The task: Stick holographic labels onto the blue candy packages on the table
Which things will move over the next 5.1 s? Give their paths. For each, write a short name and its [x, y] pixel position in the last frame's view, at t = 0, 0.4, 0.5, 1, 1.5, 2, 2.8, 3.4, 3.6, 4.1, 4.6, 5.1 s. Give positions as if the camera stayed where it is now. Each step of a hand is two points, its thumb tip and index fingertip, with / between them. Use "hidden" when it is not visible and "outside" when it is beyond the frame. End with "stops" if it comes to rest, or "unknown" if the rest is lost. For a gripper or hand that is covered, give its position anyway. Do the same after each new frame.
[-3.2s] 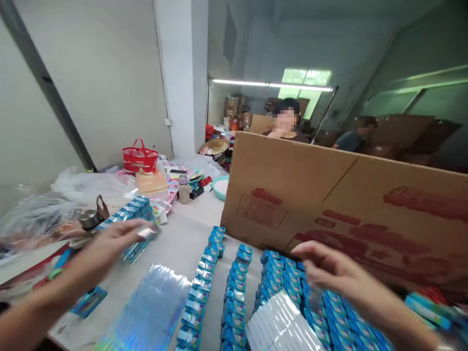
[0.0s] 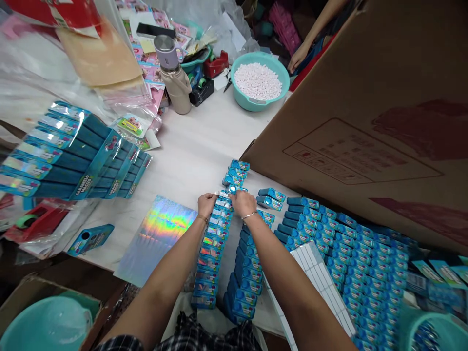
white-backed label sheet: [316, 292] [316, 292] [316, 292] [316, 292] [316, 292] [316, 292] [316, 292] [316, 292] [316, 292] [316, 292] [316, 292] [327, 334]
small holographic label: [224, 195] [224, 195] [225, 196] [224, 196] [231, 204] [231, 204] [231, 204] [231, 204] [231, 204] [231, 204] hidden hidden
small holographic label: hidden hidden hidden hidden [261, 230] [256, 229] [233, 189] [231, 189] [230, 189] [232, 188] [230, 184] [230, 184]
left hand: [219, 194]/[218, 198] [219, 188]/[219, 192] [222, 189]/[224, 194] [217, 189]/[218, 192] [252, 232]/[262, 232] [262, 239]/[253, 231] [228, 186]/[228, 193] [227, 185]/[227, 192] [227, 185]/[227, 191] [229, 185]/[226, 190] [238, 189]/[228, 187] [282, 283]/[270, 261]
right hand: [231, 195]/[235, 197] [232, 195]/[235, 198] [232, 195]/[235, 198] [232, 196]/[235, 201] [297, 206]/[273, 212] [278, 225]/[274, 220] [242, 191]/[241, 181] [242, 189]/[239, 180] [242, 189]/[238, 180] [244, 191]/[240, 182] [289, 256]/[285, 250] [330, 279]/[341, 273]

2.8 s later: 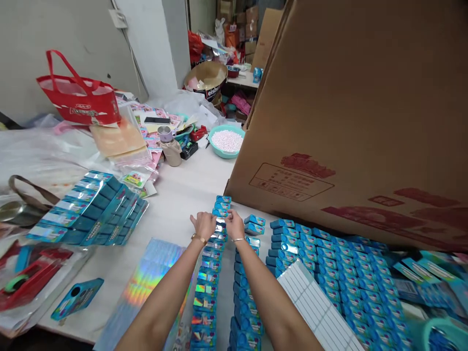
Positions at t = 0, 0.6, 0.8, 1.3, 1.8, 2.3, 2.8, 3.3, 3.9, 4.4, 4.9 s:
white-backed label sheet: [316, 312] [316, 312] [316, 312] [316, 312] [316, 312] [316, 343] outside outside outside outside outside
left hand: [215, 218]/[216, 223] [215, 217]/[216, 224] [215, 217]/[216, 224] [217, 217]/[215, 223] [224, 219]/[217, 220] [272, 301]/[260, 283] outside/[344, 346] unknown
right hand: [227, 220]/[225, 212] [228, 219]/[224, 212] [228, 219]/[224, 212] [230, 221]/[226, 213] [276, 273]/[271, 268] [323, 297]/[331, 289] outside unknown

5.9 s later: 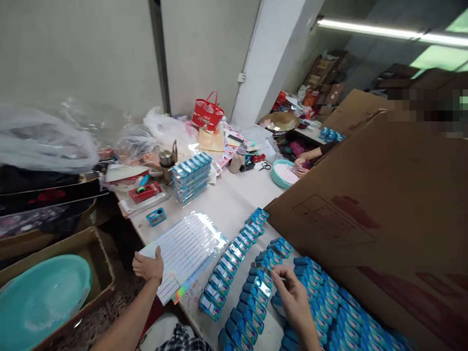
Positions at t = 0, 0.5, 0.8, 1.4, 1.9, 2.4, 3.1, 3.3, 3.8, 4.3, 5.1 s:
white-backed label sheet: [181, 252] [170, 244] [170, 244] [170, 244] [170, 244] [170, 244] [170, 244] [170, 244] [187, 253] [186, 255] [173, 258]
holographic label sheet: [193, 266] [193, 266] [193, 266] [193, 266] [193, 266] [193, 266] [193, 266] [193, 266] [193, 266] [196, 252] [197, 237]
small holographic label: [266, 277] [260, 244] [255, 225] [255, 213] [255, 213] [255, 215] [255, 215] [256, 216] hidden hidden hidden
left hand: [163, 243]/[145, 248] [253, 236]/[253, 243] [253, 218]/[252, 223] [251, 207]/[251, 213] [252, 209]/[252, 214] [253, 211]/[252, 216] [252, 212]/[251, 216] [250, 214]/[249, 215] [186, 235]/[177, 230] [146, 269]/[147, 272] [136, 279]/[137, 281]
right hand: [274, 273]/[272, 274] [265, 242]/[264, 249] [264, 225]/[262, 231] [262, 215]/[260, 217] [263, 216]/[260, 217] [262, 216]/[260, 217] [262, 217]/[260, 217] [262, 216]/[263, 214] [248, 232]/[249, 230] [212, 242]/[220, 236] [228, 220]/[228, 221]

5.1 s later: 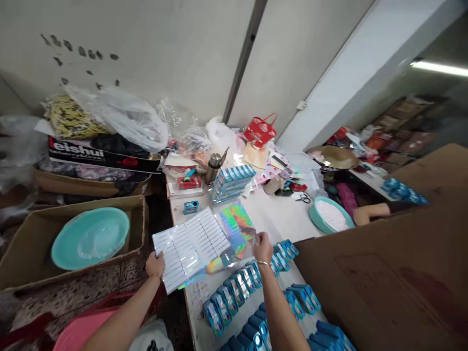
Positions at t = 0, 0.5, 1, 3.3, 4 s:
white-backed label sheet: [192, 249] [198, 263] stops
holographic label sheet: [230, 239] [307, 324] outside outside outside
left hand: [162, 251]/[162, 254] [209, 251]/[213, 251] outside unknown
right hand: [259, 236]/[258, 237] outside outside outside outside

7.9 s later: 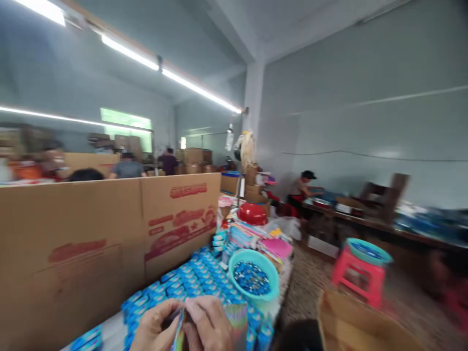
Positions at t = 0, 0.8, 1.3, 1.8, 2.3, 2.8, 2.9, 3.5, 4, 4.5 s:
holographic label sheet: [219, 327] [155, 350] outside outside [218, 337] stops
small holographic label: hidden [105, 340] [115, 335] [158, 314] outside outside outside outside outside outside
right hand: [188, 324]/[183, 305] [127, 344]/[107, 345] [137, 340]/[120, 347] [157, 304]/[159, 311] outside outside outside outside outside outside

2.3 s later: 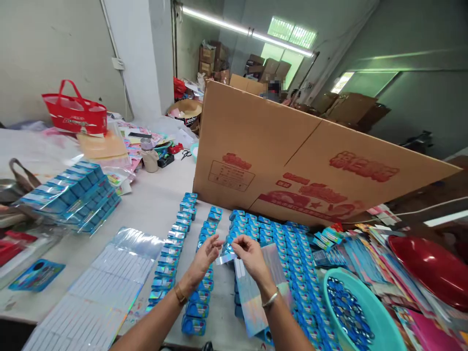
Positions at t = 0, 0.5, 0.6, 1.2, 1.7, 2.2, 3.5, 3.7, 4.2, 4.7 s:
small holographic label: [227, 257] [194, 228] [192, 223] [185, 214] [199, 210] [185, 204] [184, 199] [186, 199] [182, 192] [183, 193]
left hand: [219, 247]/[221, 237] [188, 227]/[190, 229] [186, 222]/[187, 219] [185, 208]/[185, 212] [192, 209]/[192, 210] [182, 200]/[169, 188] [183, 196]/[171, 191] [184, 197]/[172, 196] [168, 184]/[179, 195] [183, 195]/[180, 202]
right hand: [232, 243]/[235, 248] [203, 226]/[201, 228] [199, 221]/[197, 223] [204, 212]/[200, 207] [204, 207]/[206, 199] [193, 205]/[191, 198] [191, 198]/[189, 191] [191, 198]/[188, 192] [189, 191]/[191, 186] [187, 194]/[188, 196]

